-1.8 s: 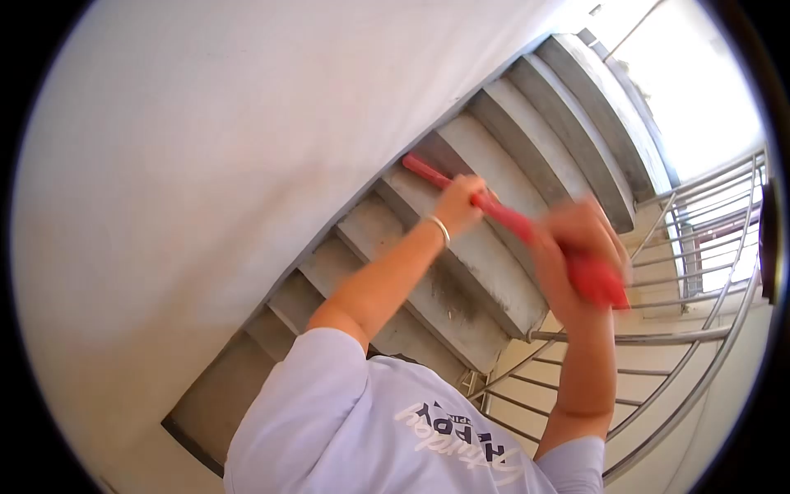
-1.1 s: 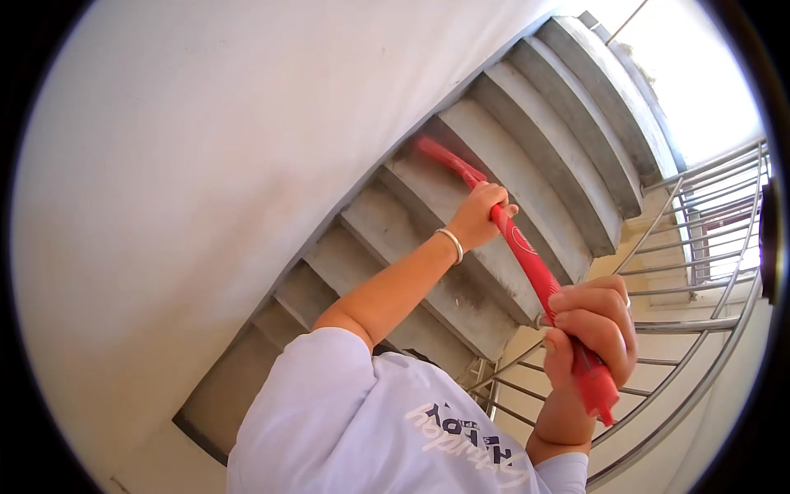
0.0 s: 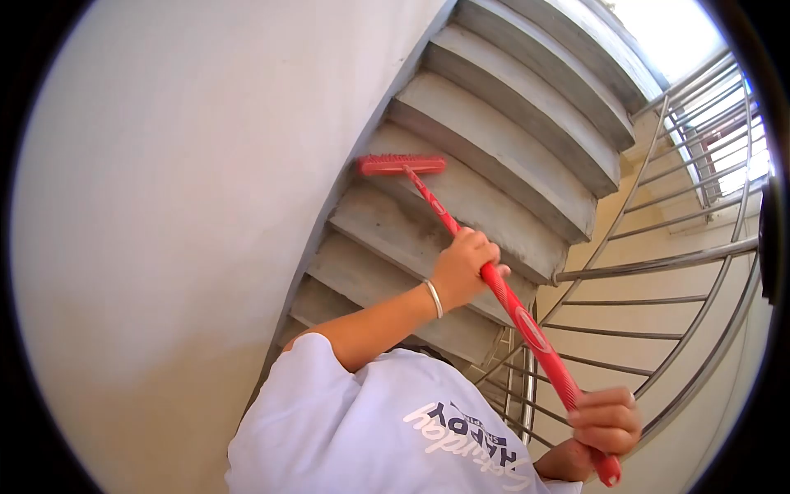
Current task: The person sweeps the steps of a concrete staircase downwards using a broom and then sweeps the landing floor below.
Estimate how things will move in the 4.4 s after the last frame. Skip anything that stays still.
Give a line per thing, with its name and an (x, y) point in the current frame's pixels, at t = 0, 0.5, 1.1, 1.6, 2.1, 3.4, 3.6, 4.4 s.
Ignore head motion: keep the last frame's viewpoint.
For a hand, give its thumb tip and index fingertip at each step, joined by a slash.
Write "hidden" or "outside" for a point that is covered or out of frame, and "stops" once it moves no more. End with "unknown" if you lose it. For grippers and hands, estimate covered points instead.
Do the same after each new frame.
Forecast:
red broom: (491, 275) (470, 259) (515, 277) (536, 342) (537, 324) (491, 380) (494, 371) (581, 271)
left hand: (506, 269)/(490, 262) (465, 252)/(454, 244) (510, 270)/(500, 264) (526, 340)/(522, 333) (525, 318)/(524, 312) (480, 371)/(482, 364) (479, 361)/(478, 354) (576, 271)/(574, 260)
right hand: (562, 445)/(579, 430) (545, 402)/(552, 398) (605, 432)/(593, 426) (606, 468)/(594, 471) (551, 454)/(549, 450) outside outside (583, 377)/(593, 373)

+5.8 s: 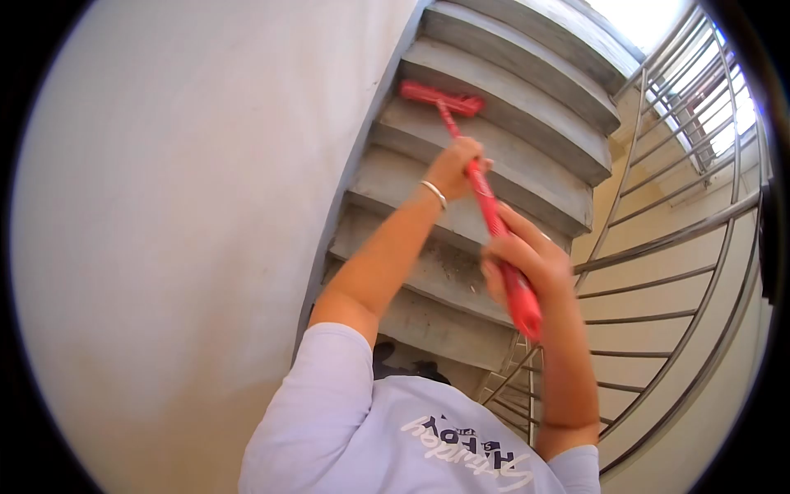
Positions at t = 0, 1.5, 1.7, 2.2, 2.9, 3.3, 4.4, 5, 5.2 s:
red broom: (478, 179) (567, 281) (504, 251) (363, 221) (415, 242) (467, 296) (552, 306) (602, 341) (605, 333)
left hand: (486, 161)/(475, 161) (556, 277)/(555, 272) (512, 233)/(506, 233) (392, 200)/(385, 197) (427, 222)/(416, 222) (473, 274)/(459, 275) (528, 291)/(519, 289) (587, 337)/(583, 332) (589, 326)/(585, 321)
right hand: (492, 280)/(498, 258) (645, 445)/(657, 415) (484, 357)/(503, 345) (312, 339)/(307, 330) (440, 391)/(456, 371) (575, 475)/(576, 453) (619, 403)/(614, 407) (648, 440)/(641, 446) (640, 431)/(633, 438)

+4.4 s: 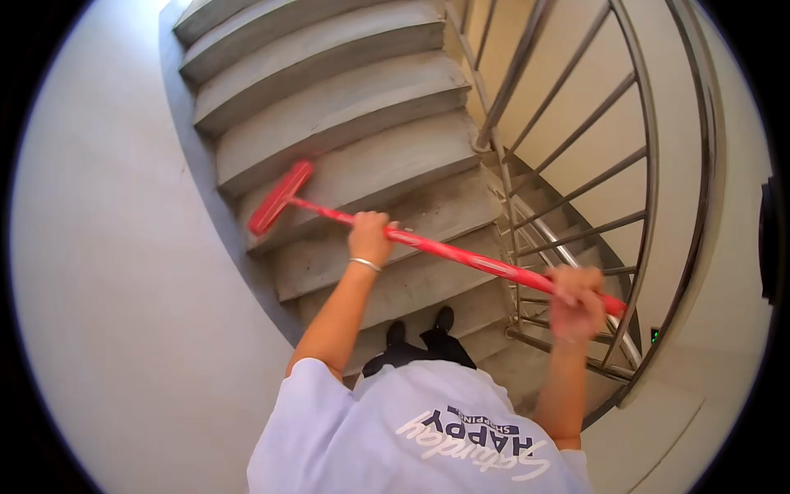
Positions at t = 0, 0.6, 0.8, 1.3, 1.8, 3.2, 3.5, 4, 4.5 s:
red broom: (401, 236) (524, 210) (522, 196) (556, 220) (553, 250) (456, 315) (482, 323) (445, 296) (525, 326)
left hand: (396, 224)/(384, 231) (518, 208)/(508, 207) (513, 193)/(503, 192) (546, 217)/(539, 214) (537, 249)/(532, 245) (448, 300)/(440, 294) (471, 319)/(471, 311) (440, 286)/(431, 284) (526, 340)/(528, 331)
right hand: (588, 294)/(586, 298) (681, 307)/(676, 318) (663, 296)/(658, 307) (668, 348)/(663, 355) (651, 352)/(647, 359) (551, 446)/(545, 446) (588, 469)/(582, 467) (563, 392)/(559, 393) (615, 437)/(612, 437)

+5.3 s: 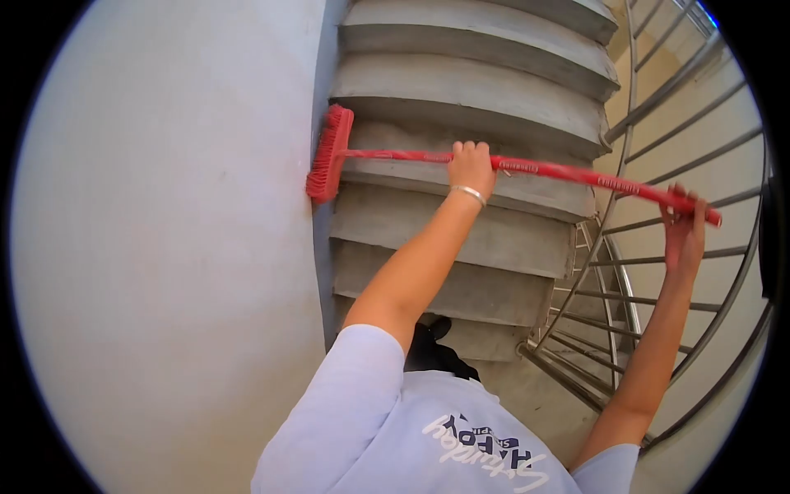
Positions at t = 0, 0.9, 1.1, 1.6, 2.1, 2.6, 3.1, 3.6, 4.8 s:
red broom: (501, 163) (409, 76) (429, 75) (434, 67) (428, 67) (456, 94) (460, 94) (475, 98) (468, 123)
left hand: (493, 168)/(484, 157) (419, 85)/(412, 85) (437, 85)/(431, 86) (435, 78)/(430, 80) (427, 76)/(420, 79) (452, 105)/(443, 106) (457, 103)/(451, 104) (468, 107)/(461, 110) (464, 133)/(458, 130)
right hand: (702, 204)/(690, 193) outside outside unknown

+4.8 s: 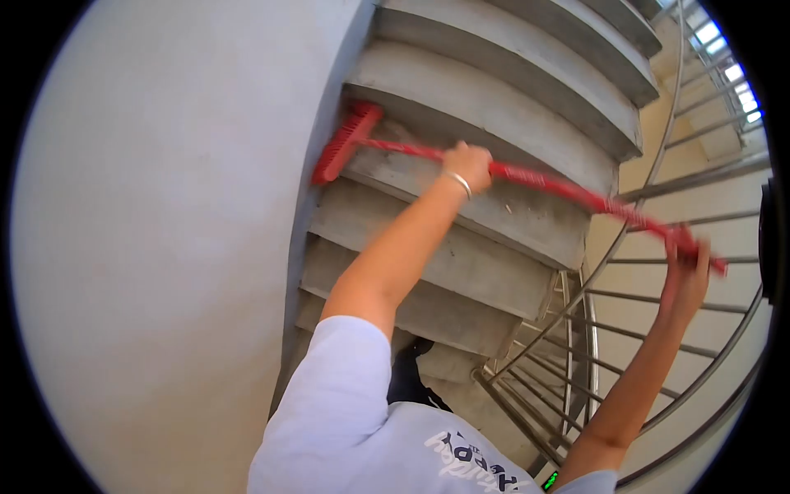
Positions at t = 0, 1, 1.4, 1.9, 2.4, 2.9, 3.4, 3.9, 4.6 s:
red broom: (500, 170) (479, 184) (511, 287) (510, 214) (552, 350) (499, 164) (519, 165) (532, 255) (543, 312)
left hand: (489, 174)/(483, 168) (473, 181)/(469, 178) (497, 279)/(496, 269) (496, 209)/(493, 203) (537, 342)/(536, 333) (489, 163)/(481, 157) (503, 173)/(492, 167) (515, 250)/(513, 245) (527, 291)/(527, 288)
right hand: (702, 244)/(694, 235) (690, 299)/(680, 280) (657, 457)/(657, 436) (694, 318)/(686, 306) (639, 484)/(640, 471) (708, 237)/(698, 224) (739, 214)/(728, 206) (688, 382)/(684, 371) (603, 467)/(607, 458)

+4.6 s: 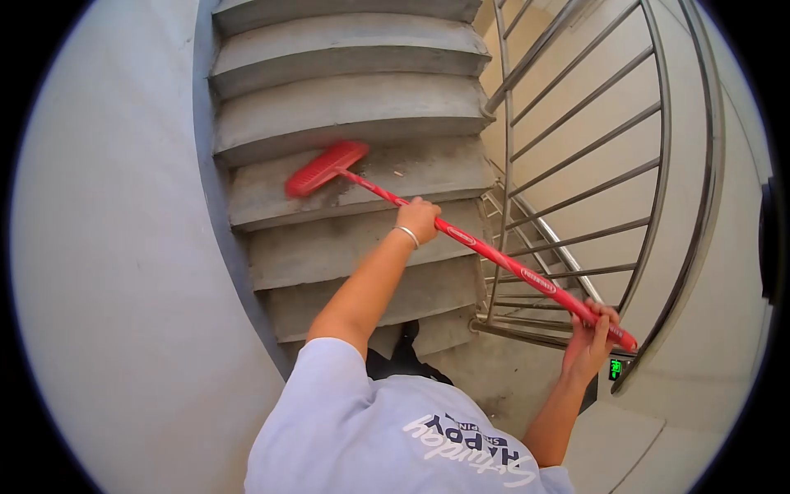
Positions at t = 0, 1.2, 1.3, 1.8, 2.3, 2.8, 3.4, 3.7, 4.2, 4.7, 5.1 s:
red broom: (447, 228) (538, 272) (544, 267) (538, 247) (555, 247) (524, 313) (480, 272) (490, 305) (466, 299) (445, 293) (443, 281)
left hand: (434, 223)/(432, 221) (518, 263)/(520, 257) (524, 259)/(526, 253) (517, 243)/(517, 240) (535, 243)/(532, 237) (509, 307)/(509, 301) (467, 259)/(470, 253) (477, 295)/(478, 285) (452, 284)/(449, 275) (414, 253)/(415, 249) (416, 249)/(414, 245)
right hand: (607, 318)/(605, 308) (602, 419)/(598, 414) (604, 405)/(602, 400) (607, 340)/(606, 337) (610, 357)/(608, 355) (573, 458)/(568, 457) (490, 409)/(492, 395) (499, 458)/(501, 444) (517, 449)/(516, 434) (507, 402)/(505, 391) (508, 398)/(507, 386)

